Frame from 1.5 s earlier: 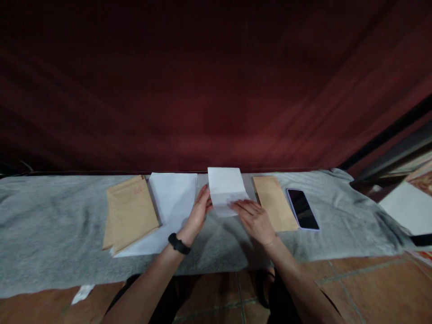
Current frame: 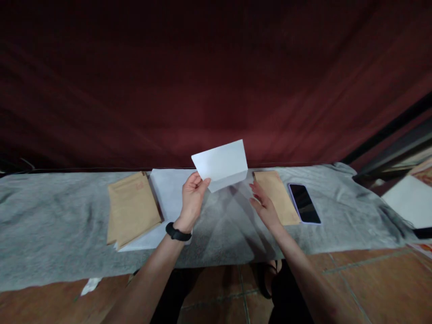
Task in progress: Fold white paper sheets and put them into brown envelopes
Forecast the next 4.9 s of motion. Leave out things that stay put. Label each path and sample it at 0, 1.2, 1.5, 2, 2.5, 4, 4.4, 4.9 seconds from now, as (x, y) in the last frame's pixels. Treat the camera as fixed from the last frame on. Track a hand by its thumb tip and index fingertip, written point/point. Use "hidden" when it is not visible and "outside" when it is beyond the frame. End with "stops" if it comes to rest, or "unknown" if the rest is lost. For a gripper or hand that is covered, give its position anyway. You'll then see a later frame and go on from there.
folded white paper sheet: (221, 166) (230, 203) (230, 200) (230, 198) stops
left hand: (212, 180)/(209, 174) (219, 221)/(220, 221) (219, 207)/(218, 199) (218, 198)/(214, 187) (216, 197)/(215, 187) (217, 193)/(218, 185) (216, 194)/(218, 186) (228, 198)/(229, 187)
right hand: (252, 198)/(253, 182) (246, 219)/(241, 219) (245, 207)/(246, 211) (244, 201)/(246, 201) (243, 197)/(247, 196) (231, 200)/(234, 190) stops

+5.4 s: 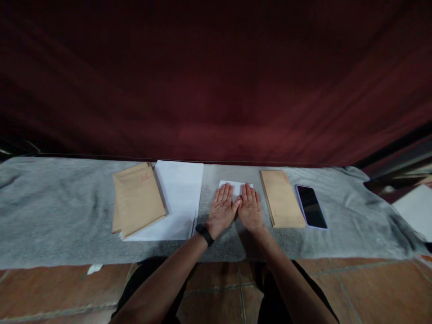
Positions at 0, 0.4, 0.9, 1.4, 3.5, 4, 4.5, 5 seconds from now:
folded white paper sheet: (236, 193) (236, 194) (237, 194) (236, 193) (236, 195) (254, 180) (236, 193) (236, 198)
left hand: (236, 202)/(232, 188) (228, 202)/(225, 187) (227, 201)/(223, 187) (246, 224)/(244, 206) unknown
right hand: (241, 200)/(243, 187) (248, 201)/(252, 189) (242, 220)/(245, 203) (250, 221)/(247, 204) (232, 208)/(241, 191) (256, 185)/(251, 179) (251, 196)/(251, 193) (252, 200)/(252, 191)

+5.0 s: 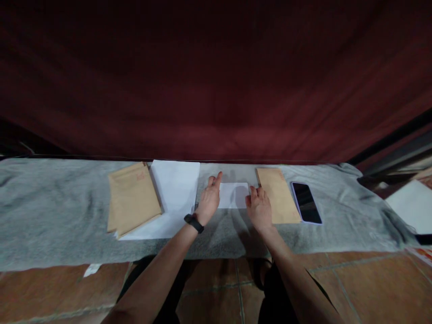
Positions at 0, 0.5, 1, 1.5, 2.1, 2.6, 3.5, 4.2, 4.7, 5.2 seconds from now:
left hand: (215, 192)/(221, 173) (242, 206)/(236, 191) (229, 211)/(225, 194) (227, 213)/(226, 195) (224, 211)/(221, 196) (237, 224)/(236, 206) (233, 206)/(236, 193) (229, 198)/(225, 185) (227, 198)/(223, 184) (227, 200)/(226, 187)
right hand: (248, 198)/(248, 189) (237, 208)/(235, 192) (244, 204)/(247, 190) (228, 214)/(228, 197) (236, 215)/(241, 198) (239, 215)/(242, 198) (237, 199)/(235, 191) (234, 197)/(238, 185) (234, 199)/(237, 187) (234, 203)/(234, 191)

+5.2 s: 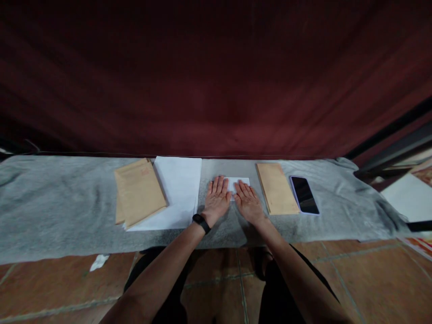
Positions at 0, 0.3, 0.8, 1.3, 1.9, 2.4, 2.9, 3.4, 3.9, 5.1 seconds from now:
left hand: (229, 194)/(227, 181) (238, 209)/(235, 194) (236, 216)/(234, 199) (228, 210)/(226, 194) (240, 201)/(242, 190) (235, 193)/(235, 181) (231, 190)/(228, 178) (228, 190)/(227, 178) (228, 188)/(224, 176) (232, 197)/(230, 184)
right hand: (236, 196)/(236, 185) (239, 196)/(238, 184) (233, 201)/(231, 188) (235, 213)/(239, 196) (242, 209)/(241, 196) (242, 193)/(239, 189) (237, 190)/(242, 179) (232, 195)/(232, 184) (238, 195)/(241, 183) (242, 199)/(241, 187)

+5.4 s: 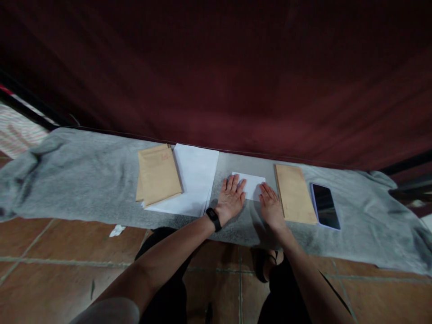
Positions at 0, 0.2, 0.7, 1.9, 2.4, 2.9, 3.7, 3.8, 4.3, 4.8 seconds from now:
left hand: (244, 194)/(245, 180) (245, 194)/(245, 181) (239, 189)/(239, 177) (247, 189)/(246, 177) (242, 189)/(243, 176) (236, 187)/(235, 174) (244, 199)/(243, 186) (241, 198)/(243, 187) (241, 199)/(246, 190) (242, 191)/(245, 189)
right hand: (261, 197)/(260, 185) (264, 198)/(259, 185) (247, 204)/(249, 190) (255, 188)/(257, 178) (248, 192)/(251, 180) (255, 192)/(259, 180) (255, 192)/(259, 181) (255, 192)/(259, 181) (255, 193)/(260, 182) (254, 196)/(253, 185)

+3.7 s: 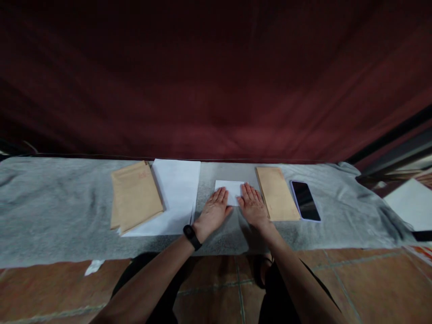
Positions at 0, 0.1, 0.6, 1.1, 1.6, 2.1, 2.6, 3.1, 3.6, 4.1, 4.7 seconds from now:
folded white paper sheet: (232, 193) (233, 193) (232, 193) (231, 189) (237, 190) (231, 192) (231, 194) (233, 188) (244, 182) (231, 189) (230, 192)
left hand: (230, 207)/(228, 193) (227, 206)/(228, 195) (227, 208)/(231, 198) (226, 200)/(230, 197) (224, 186)/(222, 180) (219, 192)/(215, 180) (220, 194)/(217, 183) (227, 183)/(218, 171) (230, 190)/(216, 180) (214, 189)/(211, 169) (218, 192)/(223, 178)
right hand: (240, 199)/(243, 186) (240, 199)/(243, 186) (241, 199)/(244, 187) (239, 202)/(237, 191) (251, 186)/(251, 189) (236, 198)/(237, 185) (236, 203)/(241, 189) (237, 200)/(234, 187) (247, 185)/(241, 183) (246, 193)/(245, 192) (247, 198)/(247, 191)

